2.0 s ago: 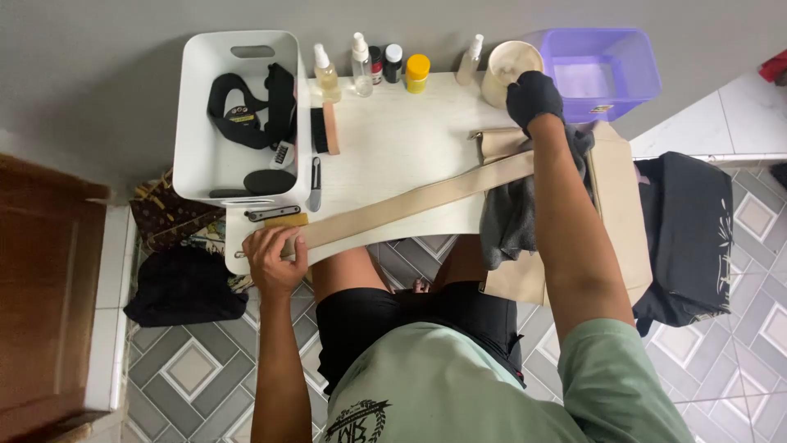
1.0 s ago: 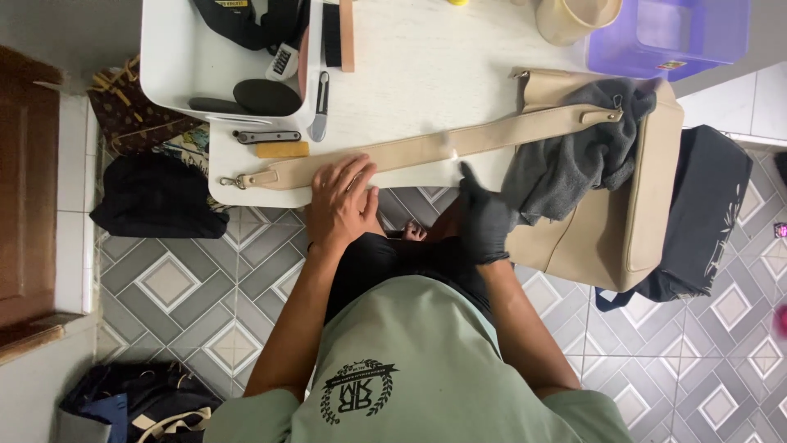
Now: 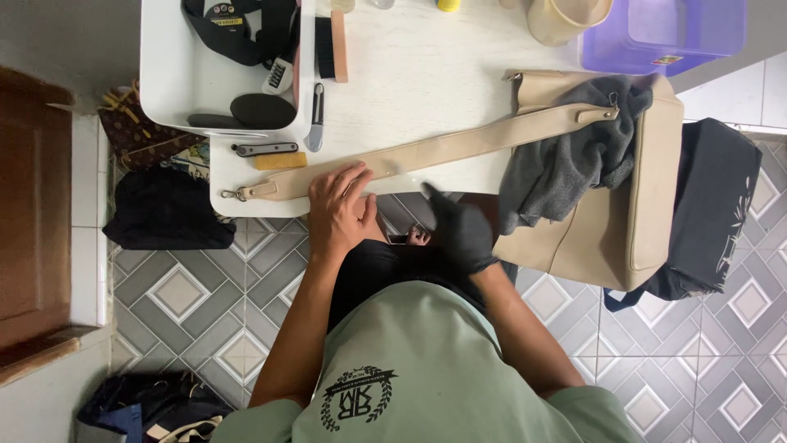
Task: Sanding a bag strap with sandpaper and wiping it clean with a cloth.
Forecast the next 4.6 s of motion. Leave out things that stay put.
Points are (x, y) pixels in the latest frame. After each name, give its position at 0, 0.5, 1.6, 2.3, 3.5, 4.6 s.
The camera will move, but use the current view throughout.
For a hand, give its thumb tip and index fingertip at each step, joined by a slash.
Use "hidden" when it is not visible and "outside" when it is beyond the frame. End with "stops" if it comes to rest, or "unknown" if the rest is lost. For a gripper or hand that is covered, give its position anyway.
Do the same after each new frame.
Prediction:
small white toothbrush: (411, 177) (416, 174) (493, 151) (404, 169) (408, 176) (479, 165)
left hand: (373, 195)/(371, 173) (371, 194)/(370, 173) (359, 177)/(366, 165) (346, 178)/(357, 160) (318, 177)/(333, 163) (319, 180)/(335, 169)
right hand: (425, 208)/(422, 178) (440, 205)/(433, 183) (494, 184)/(492, 174) (408, 216)/(406, 194) (410, 215)/(414, 199) (481, 189)/(482, 182)

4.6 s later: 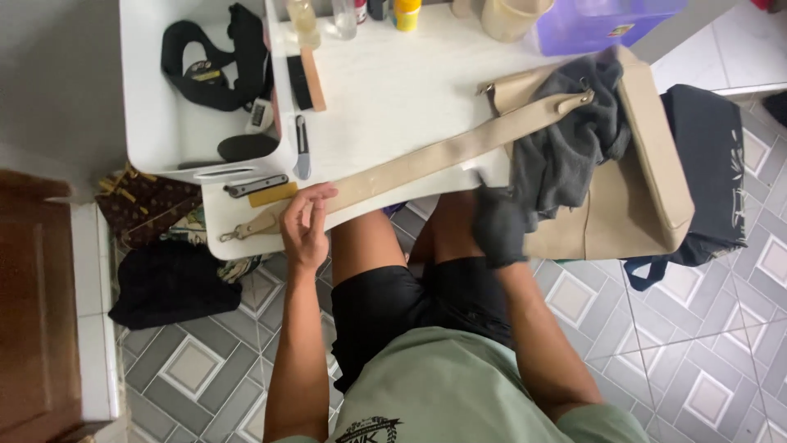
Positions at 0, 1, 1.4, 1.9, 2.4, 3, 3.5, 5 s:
small white toothbrush: (470, 164) (472, 155) (465, 156) (485, 154) (466, 169) (446, 174) (483, 155) (412, 183)
right hand: (477, 186)/(477, 180) (483, 184)/(478, 163) (477, 187)/(476, 162) (491, 191)/(492, 168) (485, 207)/(482, 203) (446, 217)/(435, 203) (494, 178)/(495, 173) (451, 187)/(453, 186)

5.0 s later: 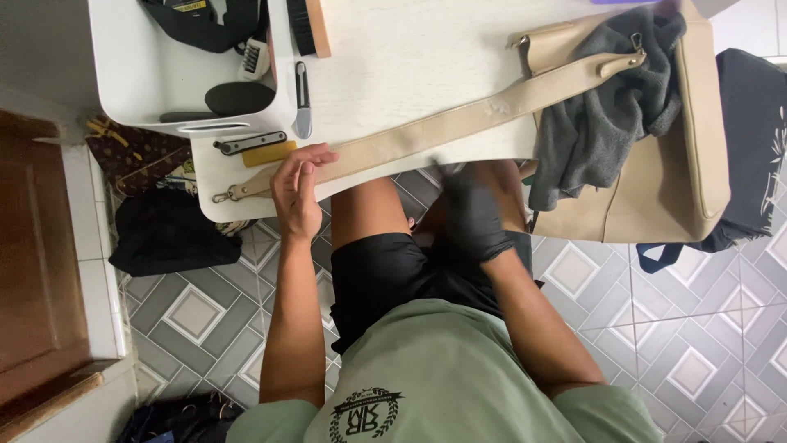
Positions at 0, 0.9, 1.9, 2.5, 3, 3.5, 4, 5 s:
beige leather bag strap: (433, 130) (429, 131) (431, 133) (428, 134) (423, 138) (423, 138) (422, 139) (418, 143)
dark grey cloth: (605, 111) (605, 111) (605, 111) (605, 111) (605, 111) (605, 111) (600, 112) (562, 155)
small white toothbrush: (421, 150) (531, 122) (469, 120) (356, 171) (439, 121) outside hidden hidden
left hand: (306, 164)/(329, 148) (305, 163)/(327, 149) (302, 166)/(325, 150) (297, 166)/(319, 150) (302, 167)/(324, 151) (304, 164)/(324, 151) (309, 165)/(327, 152) (332, 162)/(342, 152)
right hand: (464, 157)/(466, 155) (536, 155)/(530, 159) (477, 160)/(477, 126) (382, 210)/(379, 181) (447, 168)/(447, 145) (514, 0)/outside (616, 33)/outside (475, 193)/(473, 157)

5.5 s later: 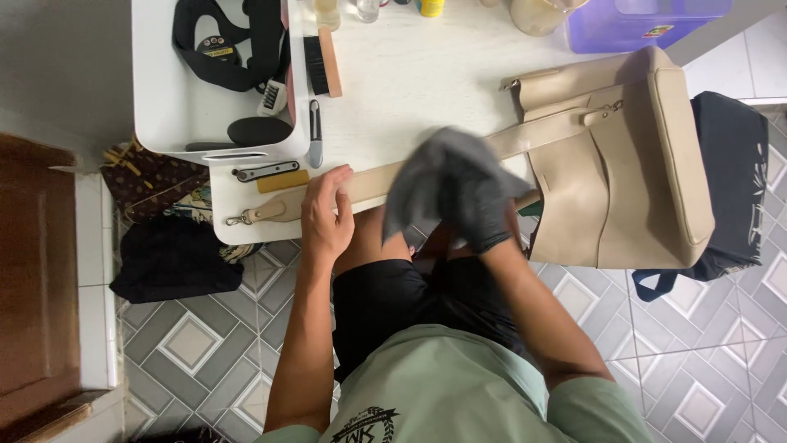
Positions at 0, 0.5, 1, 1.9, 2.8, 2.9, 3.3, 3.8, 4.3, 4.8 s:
beige leather bag strap: (384, 180) (450, 155) (422, 170) (435, 170) (426, 171) (422, 171) (421, 173) (403, 173) (366, 182) (365, 183)
dark grey cloth: (445, 182) (427, 198) (522, 155) (645, 199) (677, 152) stops
left hand: (339, 191)/(351, 168) (341, 186)/(352, 165) (344, 187)/(354, 166) (348, 190)/(352, 171) (338, 229)/(334, 201) (320, 236)/(317, 209) (297, 235)/(302, 227) (268, 243)/(277, 230) (225, 238)/(208, 230) (202, 240)/(191, 227)
right hand: (424, 208)/(421, 176) (421, 214)/(432, 194) (510, 149)/(522, 136) (740, 245)/(768, 236) (556, 146)/(545, 119) (556, 142)/(545, 114) (565, 139)/(553, 122) (562, 111)/(551, 104) (504, 112)/(492, 92) (557, 139)/(557, 107)

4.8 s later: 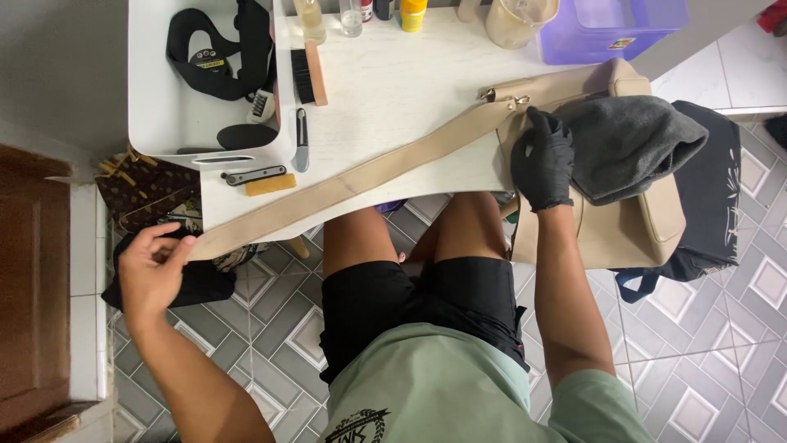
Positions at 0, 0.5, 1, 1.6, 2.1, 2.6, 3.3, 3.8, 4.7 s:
beige leather bag strap: (348, 183) (332, 185) (331, 183) (325, 214) (373, 247) (392, 255) (389, 258) (380, 239) (386, 237)
left hand: (191, 239)/(180, 227) (181, 236)/(172, 226) (307, 224)/(311, 216) (322, 236)/(319, 211) (385, 278)/(372, 230) (385, 298)/(379, 236) (378, 281)/(371, 252) (375, 261)/(360, 232) (396, 189)/(397, 166)
right hand: (529, 141)/(528, 111) (461, 163)/(457, 133) (451, 161)/(452, 136) (425, 170)/(424, 147) (420, 153)/(422, 137) (423, 146)/(424, 130) (422, 146)/(423, 133) (423, 146)/(424, 135) (450, 111)/(454, 90)

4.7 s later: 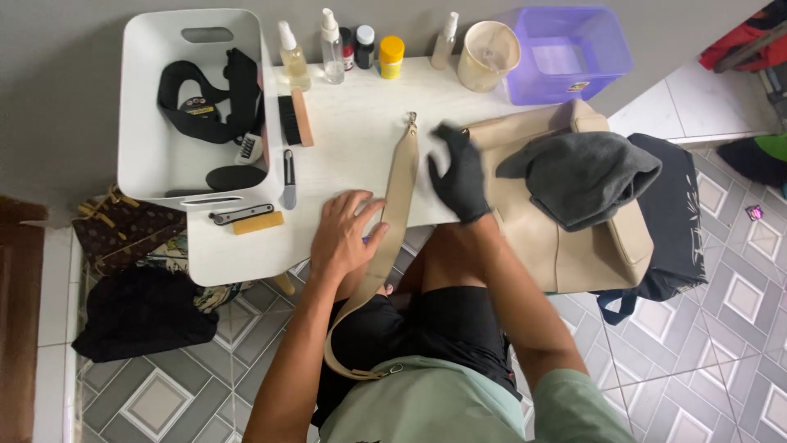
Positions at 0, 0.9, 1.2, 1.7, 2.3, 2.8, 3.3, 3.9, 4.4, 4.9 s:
small white toothbrush: hidden hidden hidden (419, 173) (422, 169) (408, 187) (420, 139) (430, 142) (427, 181) (420, 178)
left hand: (383, 225)/(383, 204) (377, 223)/(384, 202) (386, 236)/(388, 203) (380, 229)/(381, 209) (377, 227)/(368, 224) (378, 226)/(366, 227) (377, 226)/(374, 221) stops
right hand: (430, 152)/(433, 133) (516, 65)/(511, 63) (510, 106)/(499, 95) (446, 186)/(440, 183) (445, 184)/(438, 180) (430, 198)/(419, 191) (442, 160)/(431, 148) (451, 162)/(441, 148) (450, 193)/(440, 181) (437, 193)/(430, 187)

